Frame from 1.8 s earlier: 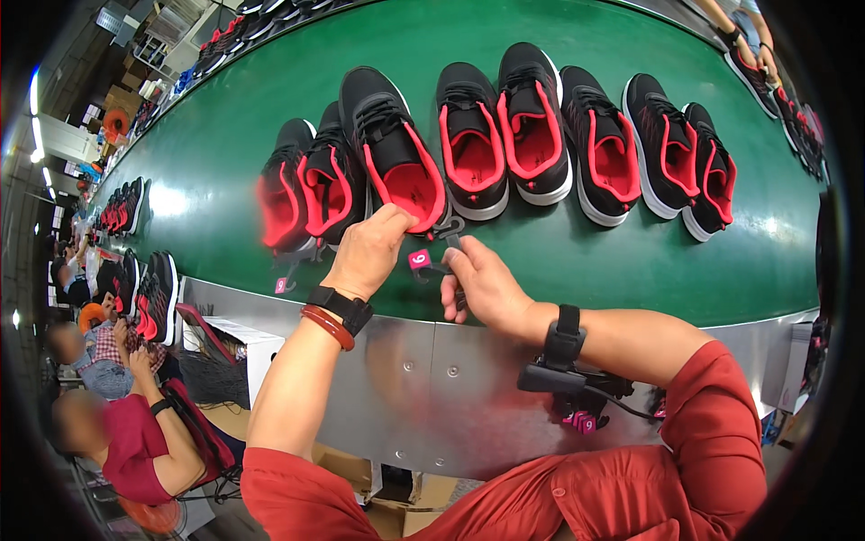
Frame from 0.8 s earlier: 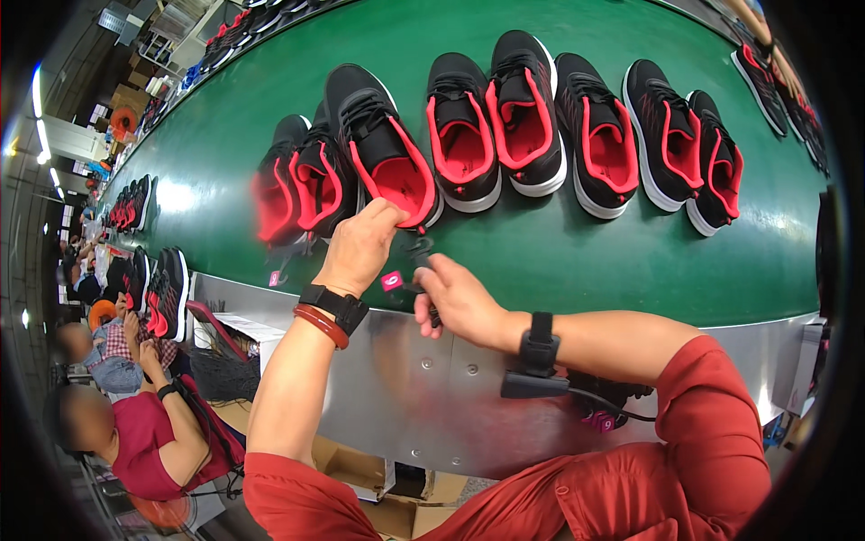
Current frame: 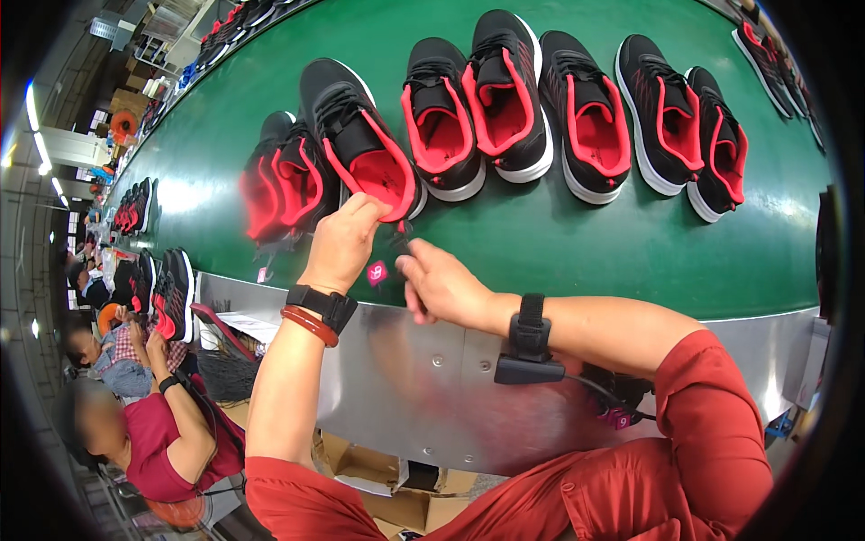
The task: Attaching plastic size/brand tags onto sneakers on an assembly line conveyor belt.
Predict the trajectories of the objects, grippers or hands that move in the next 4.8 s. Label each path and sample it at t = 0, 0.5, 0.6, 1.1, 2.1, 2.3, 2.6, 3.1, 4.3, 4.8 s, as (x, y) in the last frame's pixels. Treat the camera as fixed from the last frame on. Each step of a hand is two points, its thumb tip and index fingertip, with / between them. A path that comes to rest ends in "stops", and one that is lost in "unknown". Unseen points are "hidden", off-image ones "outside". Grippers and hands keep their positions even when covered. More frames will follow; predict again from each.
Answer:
black sneaker with red lining: (358, 142) (364, 150) (360, 154) (359, 174) (375, 168) (388, 174) (393, 154) hidden (323, 242) (323, 242)
black sneaker with red lining: (441, 119) (434, 105) (441, 108) (440, 119) (436, 129) (439, 121) (446, 139) hidden (342, 185) (342, 185)
black sneaker with red lining: (508, 97) (508, 97) (508, 97) (508, 97) (508, 97) (508, 97) (508, 97) (436, 85) (495, 174) (487, 184)
black sneaker with red lining: (585, 118) (585, 118) (585, 118) (585, 118) (585, 118) (585, 118) (585, 118) (505, 119) (607, 175) (607, 175)
black sneaker with red lining: (658, 114) (658, 114) (658, 114) (658, 114) (658, 114) (658, 114) (658, 114) (604, 95) (673, 155) (673, 155)
black sneaker with red lining: (716, 143) (716, 143) (716, 143) (716, 143) (716, 143) (716, 143) (716, 143) (672, 136) (723, 176) (723, 176)
black plastic hanger with pink size tag: (399, 262) (377, 241) (390, 222) (408, 217) (377, 254) (382, 251) (301, 287) stops
black plastic hanger with pink size tag: hidden hidden hidden hidden hidden hidden hidden hidden (614, 343) (585, 317)
left hand: (374, 219)/(385, 210) (374, 238)/(399, 199) (365, 238)/(389, 206) (372, 237)/(391, 215) (344, 267)/(365, 245) (338, 262)/(367, 237) (351, 272)/(384, 228) (466, 198)/(458, 158) (515, 266)/(523, 256) (516, 268)/(520, 263)
right hand: (402, 259)/(408, 274) (437, 176)/(430, 166) (465, 181)/(452, 159) (457, 204)/(464, 183) (433, 238)/(435, 229) (429, 233)/(431, 225) (487, 226)/(476, 198) (570, 183)/(585, 155) (600, 337)/(601, 335) (571, 302)/(580, 312)

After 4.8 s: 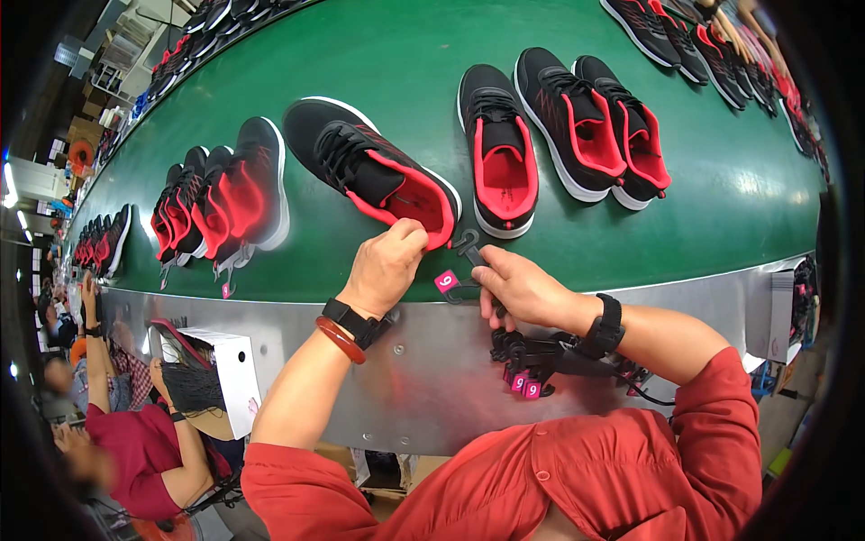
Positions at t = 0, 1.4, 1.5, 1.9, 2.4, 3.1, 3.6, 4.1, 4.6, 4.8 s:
black sneaker with red lining: (374, 169) (427, 153) (433, 156) (368, 170) stops
black sneaker with red lining: (497, 149) (501, 133) (512, 128) (443, 162) stops
black sneaker with red lining: (568, 123) (568, 123) (568, 123) (568, 123) (557, 118) (534, 121) (532, 127) (497, 137) (485, 138) (481, 139)
black sneaker with red lining: (624, 131) (624, 131) (624, 131) (624, 131) (624, 131) (624, 131) (607, 123) (573, 127) stops
black plastic hanger with pink size tag: (468, 270) (477, 239) (481, 234) (418, 265) stops
black plastic hanger with pink size tag: hidden hidden hidden hidden (591, 344) (580, 243) (533, 223) (532, 215) (532, 213) (526, 210)
left hand: (420, 246)/(422, 241) (416, 253)/(435, 235) (422, 247)/(440, 227) (391, 250)/(432, 204) (569, 201)/(575, 184) (556, 213)/(566, 200) (538, 220)/(550, 201) (507, 228)/(515, 217) (497, 228)/(501, 217) (492, 228)/(496, 215)
right hand: (476, 271)/(488, 281) (504, 234)/(507, 207) (501, 223)/(501, 200) (543, 280)/(537, 251) (617, 330)/(618, 317) (603, 249)/(592, 249) (590, 201)/(585, 182) (591, 208)/(603, 178) (580, 210)/(593, 178) (577, 212)/(588, 178)

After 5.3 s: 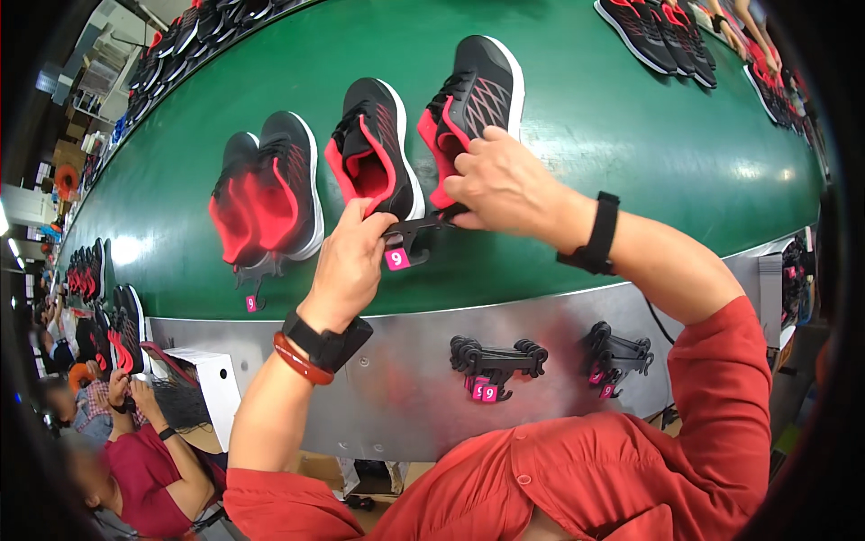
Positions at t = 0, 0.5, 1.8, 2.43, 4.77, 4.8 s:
black sneaker with red lining: (374, 149) (366, 156) (315, 160) stops
black sneaker with red lining: (474, 119) (437, 140) (383, 135) stops
black sneaker with red lining: hidden hidden (476, 122) (455, 127) (402, 136) (402, 136)
black sneaker with red lining: hidden hidden (532, 134) (532, 134) (493, 148) (493, 148)
black plastic hanger with pink size tag: (412, 235) (308, 245) stops
black plastic hanger with pink size tag: hidden hidden (547, 247) (504, 223) hidden hidden
left hand: (380, 239)/(393, 219) (368, 248)/(406, 212) (459, 193)/(475, 166) (462, 208)/(471, 187) (468, 207)/(503, 178) (468, 211)/(503, 183)
right hand: (462, 222)/(467, 193) (465, 201)/(442, 167) (559, 271)/(556, 278) (514, 230)/(506, 244) (536, 359)/(537, 343) (538, 359)/(539, 342)

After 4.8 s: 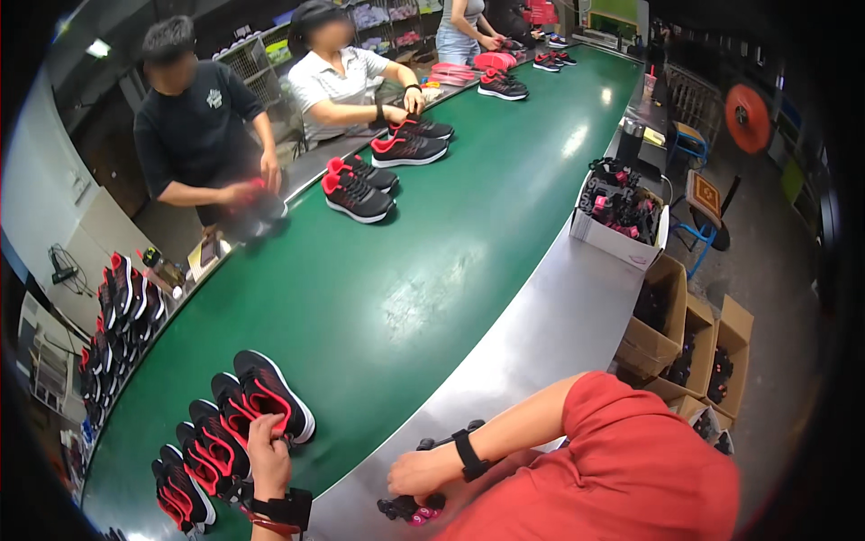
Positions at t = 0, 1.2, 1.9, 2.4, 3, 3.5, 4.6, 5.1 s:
black sneaker with red lining: (274, 396) (253, 400) stops
black sneaker with red lining: hidden (307, 386) (313, 391) (321, 387) (318, 391) (317, 394) (279, 422) (279, 422)
black sneaker with red lining: hidden (324, 338) (324, 338) (324, 338) (329, 345) (344, 341) (307, 399) (307, 399)
black plastic hanger with pink size tag: hidden (354, 414) (351, 431) (356, 433) (358, 407) (360, 408) hidden hidden
black plastic hanger with pink size tag: hidden hidden hidden hidden hidden hidden (426, 429) (397, 368)
left hand: (274, 444)/(280, 418) (323, 428)/(320, 405) (331, 428)/(327, 410) (334, 430)/(330, 409) (349, 430)/(351, 412) (349, 430)/(352, 412) (358, 375)/(359, 351) (371, 371)/(368, 358)
right hand: (421, 500)/(412, 489) (363, 410)/(366, 419) (357, 432)/(365, 439) (358, 424)/(368, 434) (373, 373)/(361, 361) (376, 383)/(370, 375) (444, 422)/(443, 419) (409, 369)/(411, 378)

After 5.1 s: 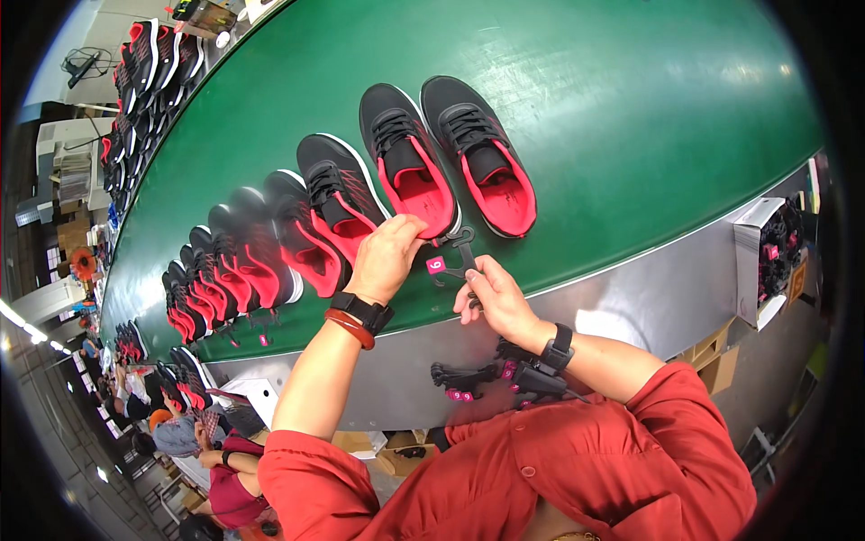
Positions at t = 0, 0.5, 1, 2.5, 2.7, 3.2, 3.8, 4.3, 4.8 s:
black sneaker with red lining: (407, 160) (408, 167) (404, 168) (370, 196) (369, 199) (365, 205) (364, 213) (352, 223) (337, 225)
black sneaker with red lining: (478, 156) (478, 156) (478, 156) (432, 164) (416, 176) (434, 162) (442, 166) (411, 175) (396, 177)
black plastic hanger with pink size tag: (456, 257) (436, 286) (460, 262) (434, 262) (434, 264) (433, 263) (444, 258) (421, 273) (393, 271)
left hand: (421, 243)/(423, 226) (434, 245)/(435, 227) (432, 247)/(433, 229) (401, 281)/(417, 260) (404, 280)/(419, 261) (402, 284)/(416, 263) (412, 279)/(425, 259) (393, 287)/(407, 266) (366, 279)/(374, 257)
right hand: (469, 270)/(465, 278) (455, 291)/(452, 294) (472, 274)/(465, 282) (474, 247)/(476, 227) (464, 256)/(463, 238) (464, 245)/(476, 221) (476, 247)/(472, 229) (447, 242)/(445, 239) (419, 238)/(412, 222)

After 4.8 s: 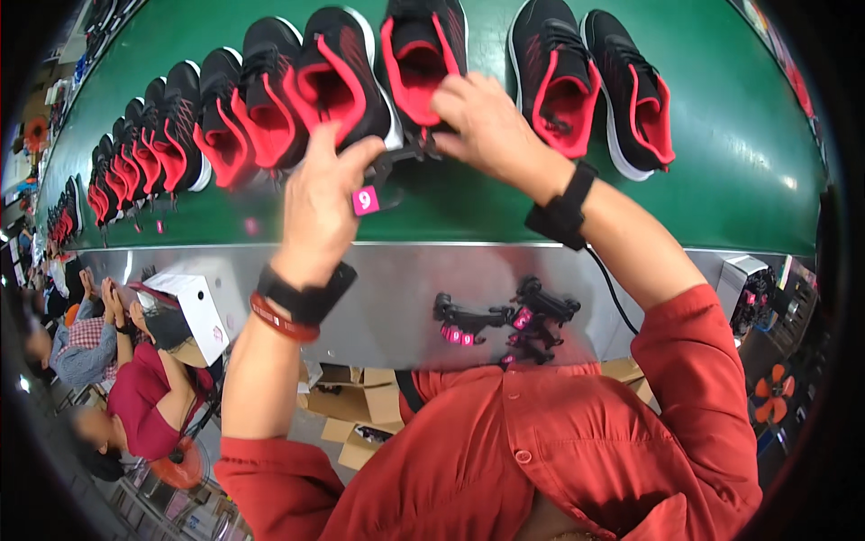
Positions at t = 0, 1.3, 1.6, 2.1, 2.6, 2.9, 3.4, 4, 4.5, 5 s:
black sneaker with red lining: (341, 81) (302, 87) stops
black sneaker with red lining: (424, 61) (381, 63) (381, 63) (381, 63) (381, 63) (381, 63) (381, 63) hidden hidden hidden
black sneaker with red lining: (553, 78) (542, 81) (532, 87) (526, 91) (515, 88) (508, 91) (481, 85) (496, 71) stops
black sneaker with red lining: (629, 93) (629, 93) (629, 93) (615, 98) (600, 100) (592, 99) (558, 106) (566, 84) stops
black sneaker with red lining: hidden hidden hidden hidden hidden (649, 91) (649, 91) (649, 91) (641, 76) (628, 74)
black plastic hanger with pink size tag: hidden (553, 206) (531, 215) (550, 214) (564, 191) (557, 193) (523, 183) stops
black plastic hanger with pink size tag: hidden hidden hidden hidden hidden hidden hidden (525, 313) (642, 161) (632, 180)
left hand: (353, 172)/(375, 143) (513, 171)/(528, 155) (511, 174)/(528, 161) (514, 204)/(540, 181) (514, 199)/(535, 183) (509, 199)/(529, 184) (457, 185)/(498, 158) (601, 159)/(625, 139) (627, 139)/(635, 125) (612, 147)/(623, 140)
right hand: (436, 139)/(437, 115) (555, 217)/(545, 210) (537, 226)/(523, 220) (625, 196)/(621, 164) (596, 196)/(610, 182) (587, 190)/(592, 185) (571, 186)/(578, 171) (543, 314)/(545, 308) (652, 173)/(642, 175) (642, 183)/(639, 182)

